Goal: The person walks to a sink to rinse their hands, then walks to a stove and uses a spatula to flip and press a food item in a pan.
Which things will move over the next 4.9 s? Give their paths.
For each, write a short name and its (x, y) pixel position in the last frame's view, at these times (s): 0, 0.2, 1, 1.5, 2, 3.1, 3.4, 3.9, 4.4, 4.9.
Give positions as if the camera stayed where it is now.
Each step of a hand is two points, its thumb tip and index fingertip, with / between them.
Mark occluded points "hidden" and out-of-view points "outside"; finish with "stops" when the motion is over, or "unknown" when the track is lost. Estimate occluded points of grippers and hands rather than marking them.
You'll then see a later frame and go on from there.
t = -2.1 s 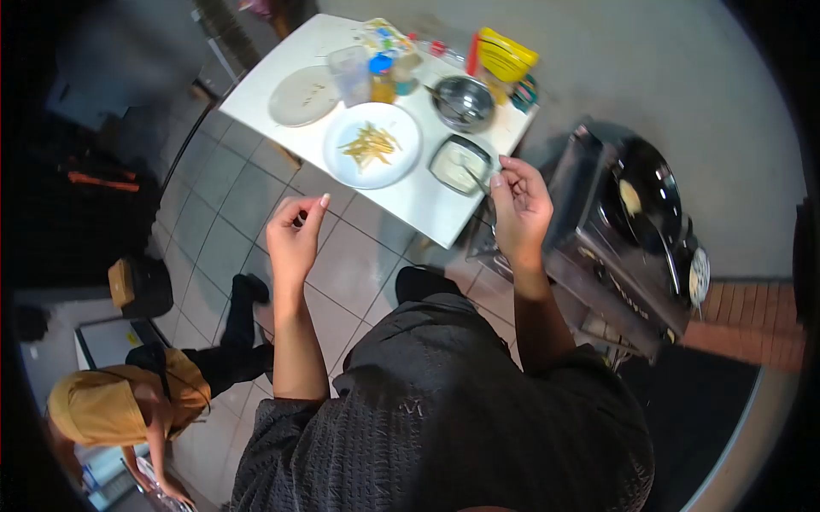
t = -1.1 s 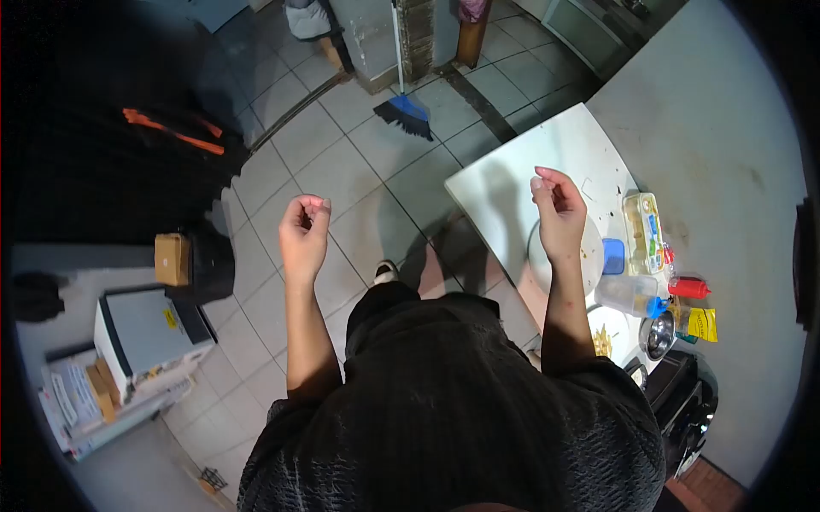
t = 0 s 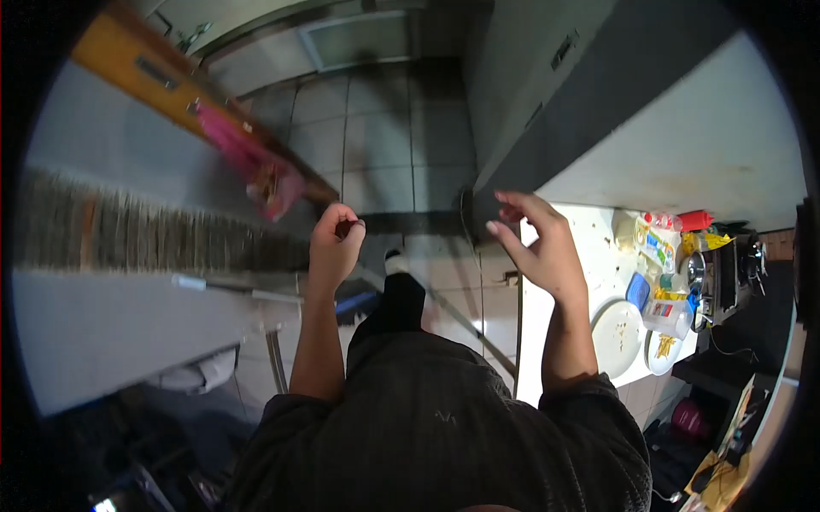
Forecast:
left hand: (360, 218)/(355, 218) (339, 112)/(335, 111) (219, 17)/(220, 22) (156, 62)/(159, 67) (127, 103)/(129, 104) (111, 134)/(112, 135) (117, 127)/(118, 128) stops
right hand: (498, 218)/(505, 191) (464, 117)/(470, 97) outside (208, 11)/(209, 11) (134, 63)/(133, 66) (107, 99)/(109, 101) (140, 113)/(140, 116) (138, 114)/(140, 117) (138, 113)/(140, 116) (132, 116)/(135, 118)

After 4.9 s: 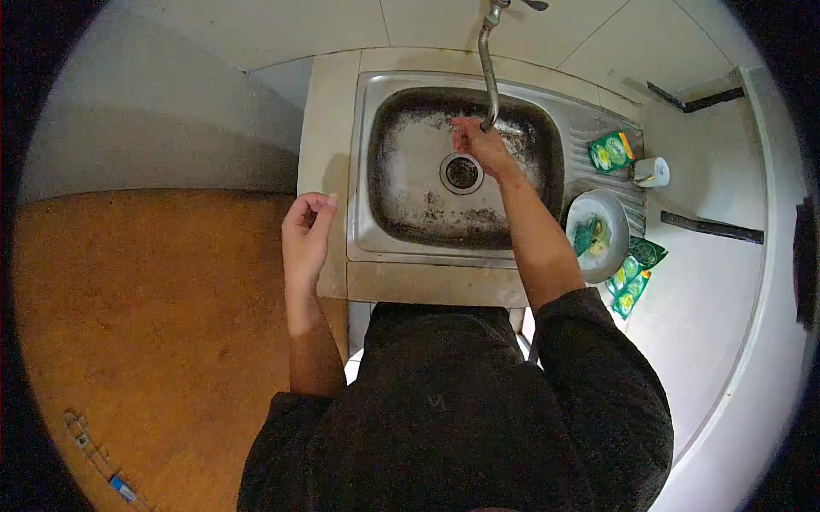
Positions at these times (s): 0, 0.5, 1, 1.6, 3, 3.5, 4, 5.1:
left hand: (332, 194)/(330, 203) (336, 189)/(333, 196) (339, 175)/(338, 182) (344, 173)/(342, 181) (324, 188)/(324, 189) (327, 325)/(329, 323) (298, 438)/(299, 434) (332, 503)/(330, 499)
right hand: (463, 113)/(454, 126) (463, 118)/(455, 131) (460, 118)/(451, 130) (543, 23)/(551, 14) (528, 154)/(538, 138) (543, 226)/(564, 186) (490, 244)/(497, 204) (370, 450)/(358, 421)

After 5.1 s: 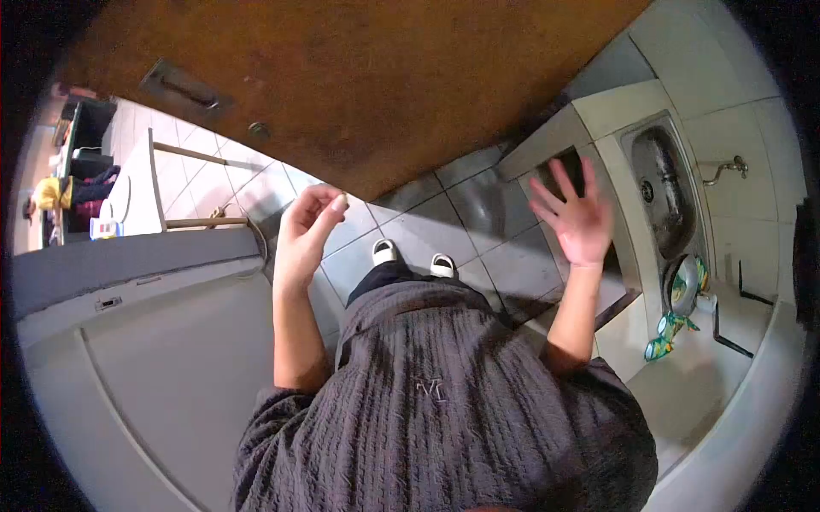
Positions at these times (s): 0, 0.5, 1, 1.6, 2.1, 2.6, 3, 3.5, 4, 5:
left hand: (344, 198)/(343, 195) (200, 219)/(204, 215) (150, 151)/(153, 151) (138, 72)/(140, 73) (161, 21)/(164, 21) outside outside (134, 48)/(135, 49) (75, 146)/(77, 147) (58, 260)/(60, 255)
right hand: (563, 189)/(570, 163) (343, 209)/(355, 185) (190, 154)/(194, 139) (204, 31)/(215, 24) outside outside (189, 21)/(189, 23) (111, 90)/(113, 92) (68, 161)/(73, 163) (66, 247)/(67, 251)

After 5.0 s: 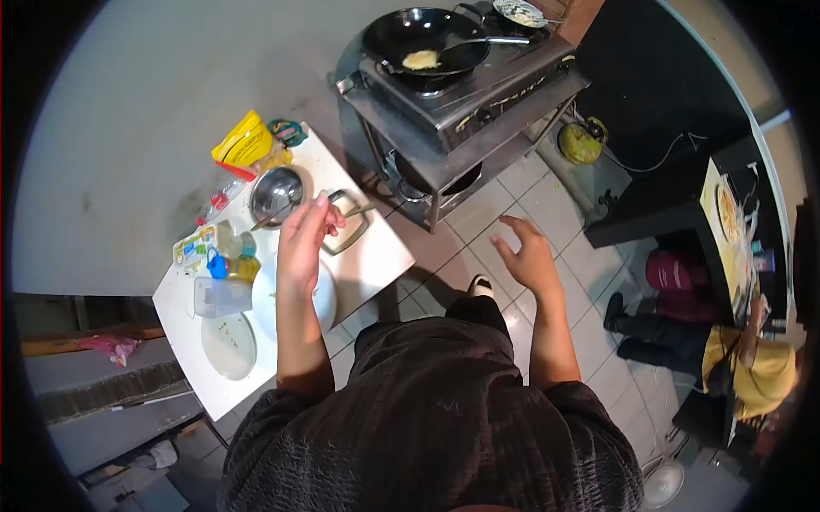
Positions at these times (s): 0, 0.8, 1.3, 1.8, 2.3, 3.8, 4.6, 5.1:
slotted spatula with grey handle: (479, 42) (479, 42) (479, 42) (479, 42) (477, 40) (443, 16) (450, 32) (449, 27)
left hand: (320, 193)/(332, 216) (365, 70)/(373, 89) (372, 68)/(386, 77) (429, 49)/(436, 56) (413, 59)/(420, 65) (385, 72)/(392, 78) (383, 78)/(389, 84) (374, 77)/(381, 83)
right hand: (498, 234)/(504, 217) (539, 91)/(538, 94) (590, 14)/(569, 18) (539, 30)/(537, 17) (510, 40)/(504, 26) outside outside/(459, 11) (469, 3)/(466, 10)

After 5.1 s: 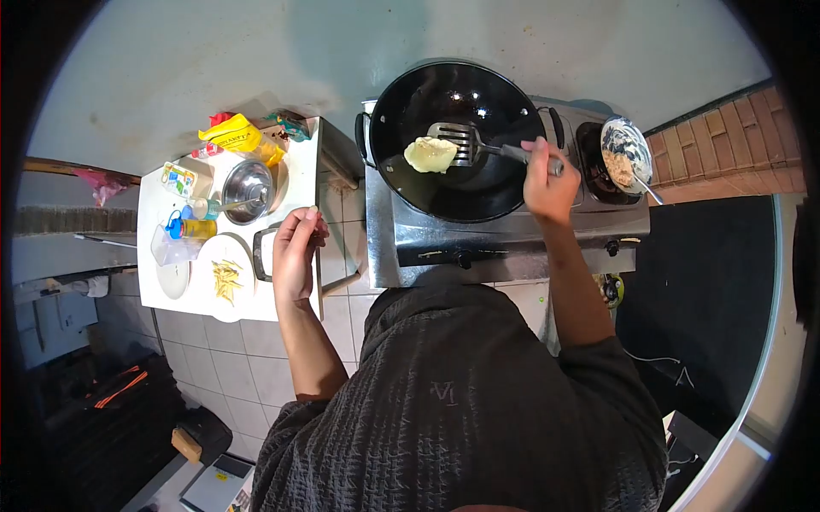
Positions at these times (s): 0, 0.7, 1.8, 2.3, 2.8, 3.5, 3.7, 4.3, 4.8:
slotted spatula with grey handle: (491, 148) (501, 178) (494, 159) (488, 136) (511, 136) (521, 137) (521, 134) (517, 144) (521, 152)
yellow fritter: (429, 155) (452, 168) (447, 148) stops
left hand: (309, 208)/(317, 214) (321, 177)/(328, 184) (331, 183)/(333, 190) (330, 191)/(334, 199) (326, 197)/(332, 203) (322, 192)/(328, 201) (316, 192)/(322, 201) (318, 184)/(327, 187) (345, 120)/(346, 145)
right hand: (536, 141)/(527, 145) (528, 209)/(530, 196) (514, 176)/(515, 170) (510, 147)/(512, 141) (530, 140)/(532, 137) (537, 133)/(540, 135) (543, 129)/(544, 138) (535, 134)/(539, 137) (541, 150)/(544, 148)

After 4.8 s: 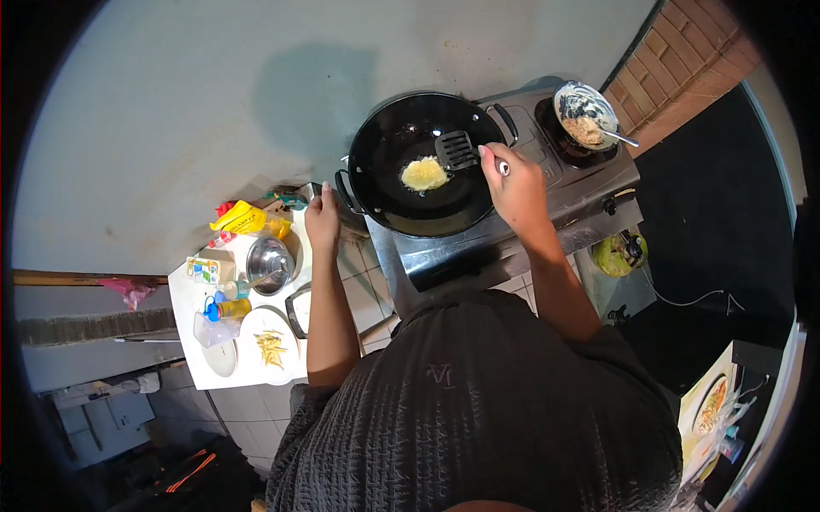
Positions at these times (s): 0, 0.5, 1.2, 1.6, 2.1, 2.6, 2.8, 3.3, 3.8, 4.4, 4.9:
slotted spatula with grey handle: (475, 155) (465, 146) (466, 149) (464, 157) (452, 153) (457, 149) (462, 139) (463, 142) (458, 146) (467, 139) (476, 144)
left hand: (327, 181)/(335, 201) (335, 177)/(337, 196) (336, 180)/(339, 195) (328, 189)/(335, 200) (324, 195)/(331, 204) (319, 194)/(325, 205) (324, 200)/(328, 209) (327, 200)/(332, 208) (326, 203)/(330, 211) (332, 201)/(334, 208) (338, 183)/(338, 195)
right hand: (483, 146)/(488, 144) (471, 135)/(477, 137) (474, 152)/(478, 146) (474, 167)/(477, 160) (461, 149)/(467, 148) (465, 142)/(471, 143) (468, 137)/(474, 138) (470, 134)/(476, 136) (469, 132)/(475, 137) (475, 135)/(480, 134) (481, 140)/(487, 141)

